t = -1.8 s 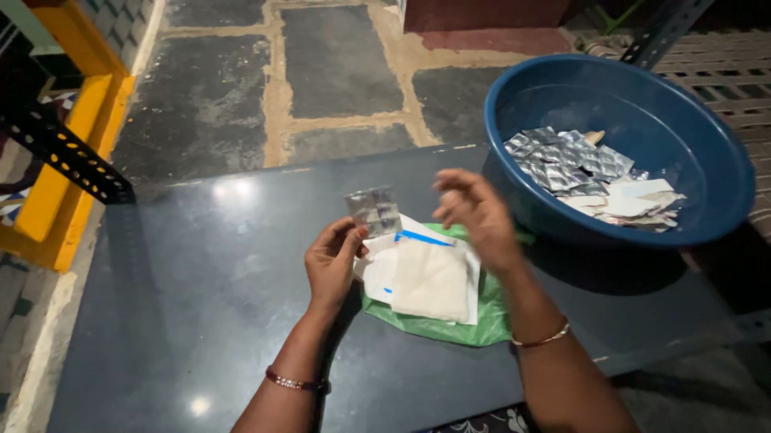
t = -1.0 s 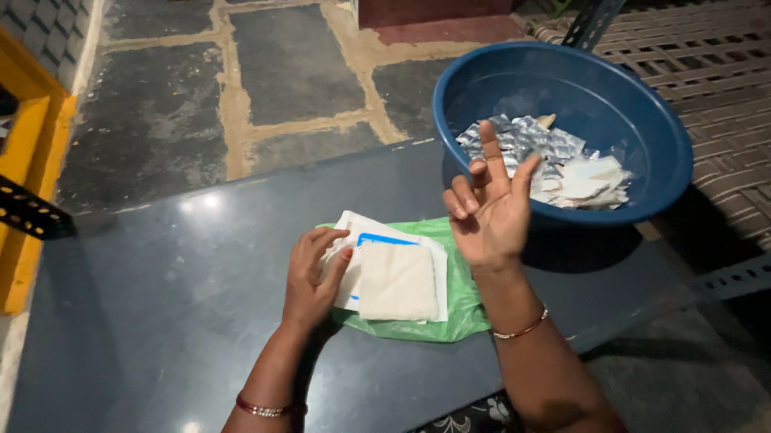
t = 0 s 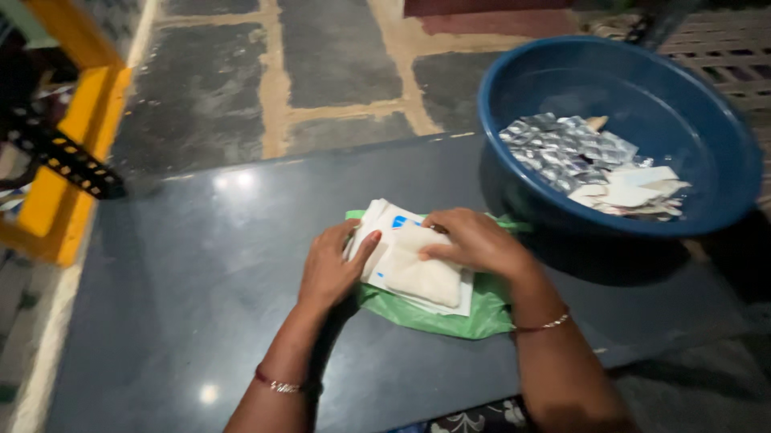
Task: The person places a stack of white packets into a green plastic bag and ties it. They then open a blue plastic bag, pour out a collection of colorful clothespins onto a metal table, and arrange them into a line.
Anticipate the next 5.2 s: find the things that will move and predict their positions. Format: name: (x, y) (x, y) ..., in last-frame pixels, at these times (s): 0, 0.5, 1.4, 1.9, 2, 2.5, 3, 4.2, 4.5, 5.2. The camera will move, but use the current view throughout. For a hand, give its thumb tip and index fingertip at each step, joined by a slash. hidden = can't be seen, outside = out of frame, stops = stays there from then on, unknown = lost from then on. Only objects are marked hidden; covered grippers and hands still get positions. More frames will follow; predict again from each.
stack of white packets: (412, 260) (408, 255) (393, 216) (407, 227) (406, 226) (400, 213) (393, 227) (400, 219) stops
left hand: (378, 236)/(358, 222) (388, 251)/(359, 208) (405, 255)/(357, 194) (409, 263)/(385, 221) (409, 264)/(381, 222) (403, 254)/(365, 203) (385, 231)/(370, 211) (389, 252)/(359, 210) (403, 259)/(373, 210) (397, 256)/(372, 210)
right hand: (423, 258)/(425, 227) (416, 263)/(413, 207) (410, 254)/(411, 203) (438, 256)/(425, 219) (438, 253)/(424, 220) (415, 236)/(416, 213) (419, 212)/(403, 208) (420, 253)/(432, 183) (407, 241)/(402, 201) (419, 219)/(420, 209)

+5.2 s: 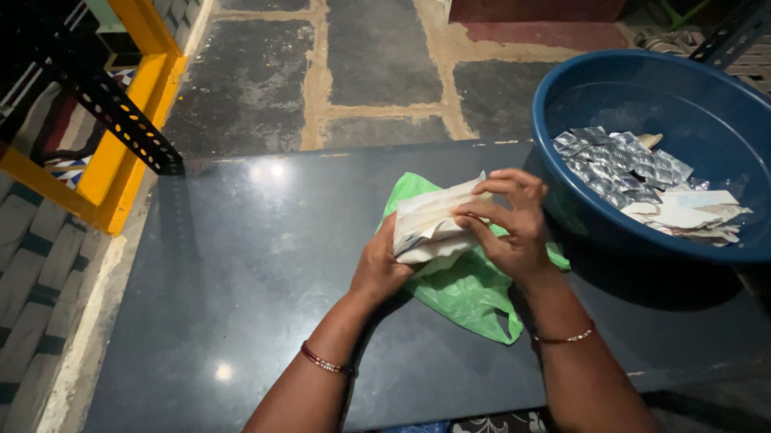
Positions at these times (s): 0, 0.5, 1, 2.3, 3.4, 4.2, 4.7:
stack of white packets: (440, 221) (442, 227) (444, 229) (424, 220) (434, 230) (416, 234) (402, 238)
left hand: (430, 254)/(410, 206) (425, 255)/(413, 210) (430, 258)/(416, 211) (422, 243)/(402, 207) (432, 245)/(415, 211) (371, 204)/(402, 202) (361, 208)/(379, 199)
right hand: (459, 218)/(461, 209) (465, 227)/(463, 213) (461, 234)/(463, 222) (464, 205)/(471, 164) (487, 188)/(494, 169) (429, 226)/(445, 189) (411, 242)/(447, 186)

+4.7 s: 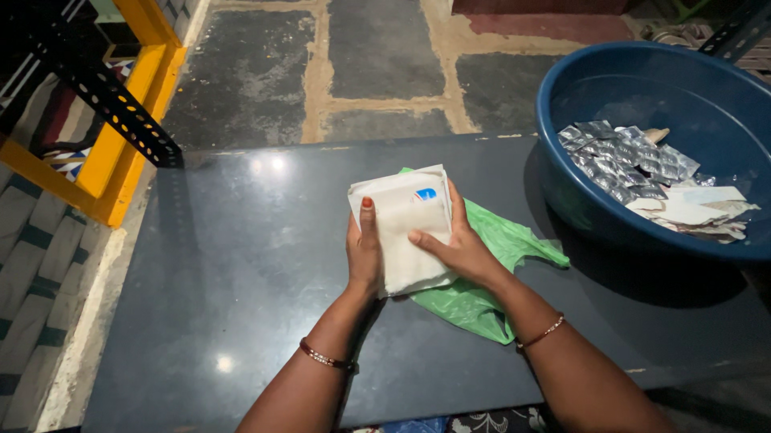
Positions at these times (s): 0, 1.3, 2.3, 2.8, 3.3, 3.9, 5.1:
stack of white packets: (405, 231) (479, 181) (427, 315) (430, 266) (435, 227) (446, 216) (432, 219)
green plastic bag: (479, 279) (338, 220) (392, 268) (613, 251) (581, 191) (485, 229) (524, 178)
left hand: (364, 200)/(381, 192) (395, 268)/(349, 235) (342, 186)/(323, 143) (413, 136)/(379, 123) (411, 165)/(388, 173) (367, 151)/(356, 144) (382, 154)/(354, 171)
right hand: (413, 235)/(449, 179) (498, 182)/(485, 168) (464, 306)/(421, 269) (462, 241)/(421, 234) (459, 210)/(434, 203) (479, 208)/(449, 197) (469, 201)/(435, 196)

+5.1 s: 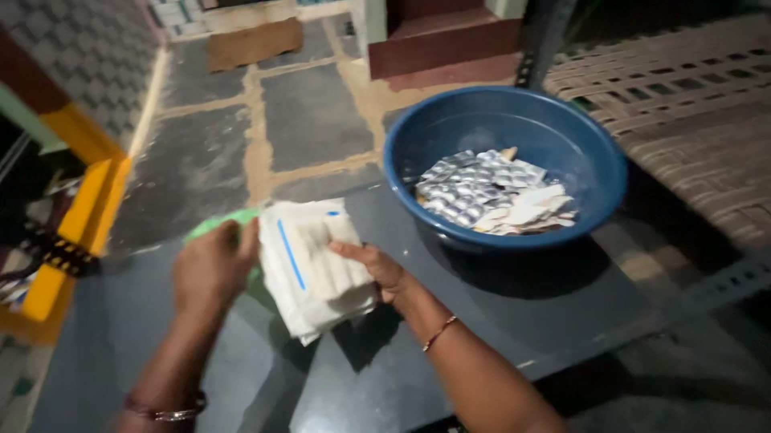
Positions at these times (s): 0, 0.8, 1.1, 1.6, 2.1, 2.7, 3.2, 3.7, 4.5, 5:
stack of white packets: (316, 267) (309, 273) (348, 260) (349, 247) (353, 244) (344, 298) (372, 272) (368, 255) (354, 268) (355, 264)
green plastic bag: (235, 231) (237, 223) (218, 220) (237, 250) (46, 272) (149, 289) (272, 277) (211, 244) (237, 264) (128, 286)
left hand: (254, 225)/(238, 244) (201, 233)/(196, 231) (112, 154)/(109, 136) (199, 260)/(200, 240) (138, 267)/(142, 231) (199, 246)/(200, 214) (235, 284)/(252, 271) (192, 298)/(205, 281) (172, 236)/(168, 205) (196, 284)/(207, 273)
right hand: (338, 245)/(320, 247) (347, 248)/(326, 248) (370, 230)/(351, 228) (365, 238)/(348, 233) (373, 238)/(358, 231) (358, 263)/(340, 261) (372, 244)/(353, 242) (373, 243)/(358, 239) (365, 256)/(350, 247) (366, 249)/(353, 240)

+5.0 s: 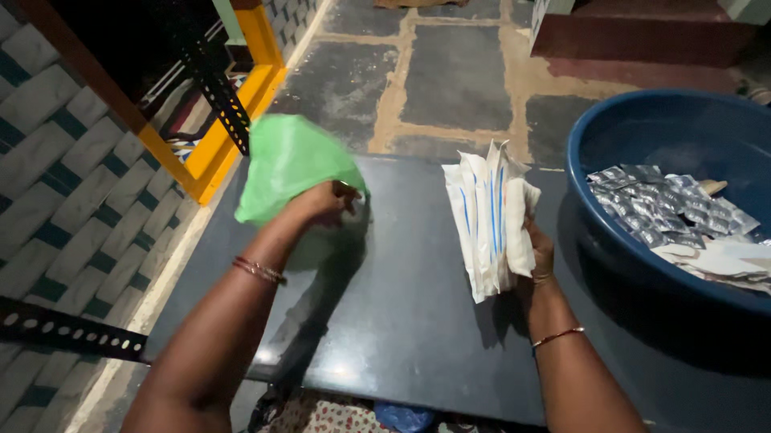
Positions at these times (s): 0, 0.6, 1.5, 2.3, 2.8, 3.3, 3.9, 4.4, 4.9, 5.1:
stack of white packets: (492, 223) (464, 242) (424, 307) (421, 309) (424, 295) (440, 239) (442, 232) (439, 228) (456, 218) (466, 227)
green plastic bag: (293, 166) (351, 182) (373, 173) (365, 170) (432, 180) (468, 180) (458, 171) (460, 156) (476, 162) (485, 172)
left hand: (343, 185)/(353, 179) (383, 209)/(386, 179) (368, 210)/(380, 184) (357, 215)/(373, 168) (385, 195)/(408, 133) (389, 219)/(410, 141) (397, 194)/(398, 143) (408, 181)/(396, 135) (428, 224)/(434, 192) (444, 260)/(457, 224)
right hand: (515, 211)/(495, 198) (491, 237)/(467, 219) (450, 285)/(416, 262) (445, 287)/(413, 270) (452, 271)/(419, 260) (465, 224)/(440, 221) (456, 220)/(442, 217) (450, 206)/(438, 203) (470, 197)/(462, 195) (482, 204)/(473, 199)

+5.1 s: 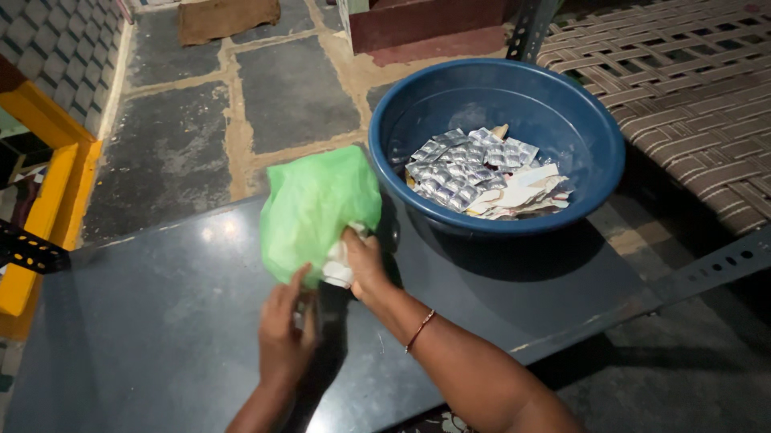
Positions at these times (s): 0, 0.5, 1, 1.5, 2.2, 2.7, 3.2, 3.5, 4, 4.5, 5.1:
green plastic bag: (318, 207) (341, 224) (328, 237) (341, 235) (291, 261) (282, 279) (294, 274) (305, 265) (269, 323) (267, 298) (299, 277)
left hand: (313, 304)/(309, 267) (382, 336)/(384, 304) (281, 278)/(257, 264) (283, 283)/(272, 279) (184, 282)/(189, 280) (176, 260)/(186, 256) (240, 265)/(225, 250) (259, 261)/(179, 243) (328, 264)/(311, 251) (364, 270)/(356, 249) outside/(395, 432)
right hand: (344, 228)/(336, 226) (330, 242)/(317, 243) (327, 249)/(314, 250) (325, 257)/(312, 256) (316, 259)/(304, 253) (313, 265)/(300, 259) (304, 269)/(291, 261) (310, 273)/(298, 264) (309, 312)/(299, 295) (310, 302)/(297, 288) (293, 254)/(282, 242)

